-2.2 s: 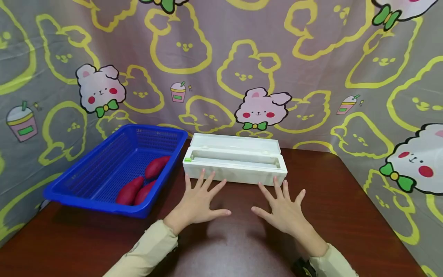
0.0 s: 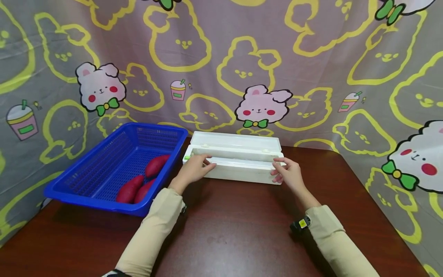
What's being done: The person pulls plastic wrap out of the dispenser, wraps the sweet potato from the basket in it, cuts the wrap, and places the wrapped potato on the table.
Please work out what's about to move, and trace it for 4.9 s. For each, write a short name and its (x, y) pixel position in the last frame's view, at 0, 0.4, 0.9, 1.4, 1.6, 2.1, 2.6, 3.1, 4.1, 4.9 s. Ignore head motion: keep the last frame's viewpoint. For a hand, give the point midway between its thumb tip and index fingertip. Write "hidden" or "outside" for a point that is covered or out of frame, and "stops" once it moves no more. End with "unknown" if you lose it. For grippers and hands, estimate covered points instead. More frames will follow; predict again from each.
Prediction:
left hand: (214, 161) (210, 157) (205, 155) (204, 161) (203, 162) (203, 161) (204, 156) (201, 154) (199, 148) (200, 142)
right hand: (273, 162) (272, 160) (272, 162) (272, 167) (271, 167) (267, 167) (268, 163) (269, 160) (269, 155) (271, 150)

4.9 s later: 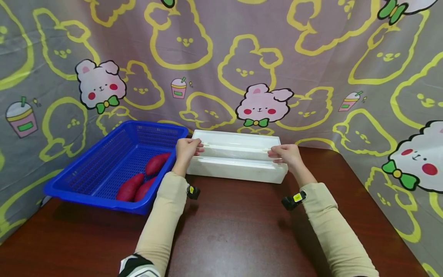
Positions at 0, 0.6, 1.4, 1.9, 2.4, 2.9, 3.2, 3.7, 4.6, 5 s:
clear plastic wrap sheet: (236, 154) (237, 152) (238, 149) (238, 147) (238, 145) (238, 144) (238, 142) (239, 141) (239, 138) (240, 135)
left hand: (201, 141) (200, 134) (200, 128) (200, 125) (200, 121) (199, 118) (199, 117) (199, 113) (198, 104) (199, 99)
right hand: (272, 149) (275, 144) (276, 138) (278, 136) (280, 132) (281, 129) (282, 127) (283, 124) (286, 115) (287, 110)

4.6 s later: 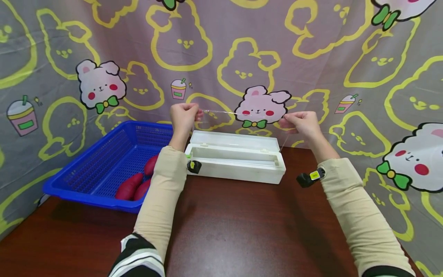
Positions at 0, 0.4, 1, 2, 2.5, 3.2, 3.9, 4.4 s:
clear plastic wrap sheet: (238, 138) (239, 135) (240, 132) (240, 128) (240, 127) (240, 132) (240, 144) (243, 165)
left hand: (198, 105) (199, 100) (199, 91) (200, 83) (198, 82) (196, 93) (192, 116) (190, 151)
right hand: (284, 116) (285, 111) (288, 103) (293, 96) (293, 94) (296, 102) (307, 125) (310, 159)

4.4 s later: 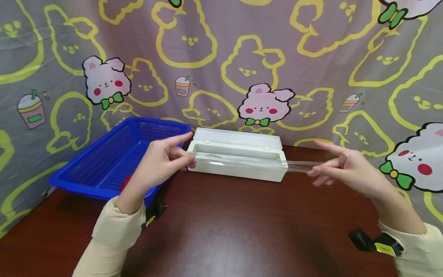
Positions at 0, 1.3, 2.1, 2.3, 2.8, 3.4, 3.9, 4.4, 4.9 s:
clear plastic wrap sheet: (246, 162) (238, 203) stops
left hand: (194, 147) (190, 221) (194, 225) (194, 226) (196, 228) (196, 222) (191, 206) (197, 176) (202, 163)
right hand: (313, 156) (281, 225) (277, 228) (276, 227) (277, 227) (277, 223) (276, 216) (272, 207) (266, 200)

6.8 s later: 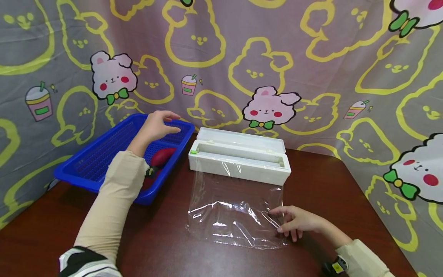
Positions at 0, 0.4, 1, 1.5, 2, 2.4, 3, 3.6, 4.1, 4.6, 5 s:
red sweet potato: (163, 157) (163, 157) (163, 157) (163, 157) (162, 157) (160, 150) (167, 126) (200, 124) (226, 151) (236, 184) (238, 197)
left hand: (178, 124) (171, 130) (165, 145) (162, 153) (161, 155) (158, 148) (164, 124) (195, 123) (222, 149) (232, 182) (235, 196)

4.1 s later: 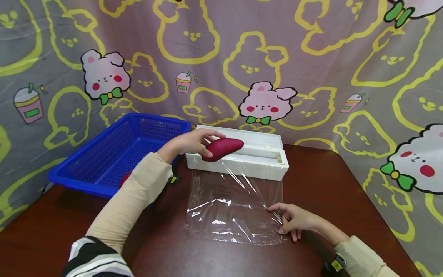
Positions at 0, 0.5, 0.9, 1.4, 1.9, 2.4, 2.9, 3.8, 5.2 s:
red sweet potato: (222, 148) (233, 181) (236, 195) (236, 205) stops
left hand: (218, 147) (229, 180) (232, 194) (231, 201) (229, 201) (228, 183) (221, 166) (212, 169) (194, 227)
right hand: (273, 222) (273, 221) (273, 221) (273, 221) (273, 221) (273, 221) (273, 221) (273, 221) (283, 239)

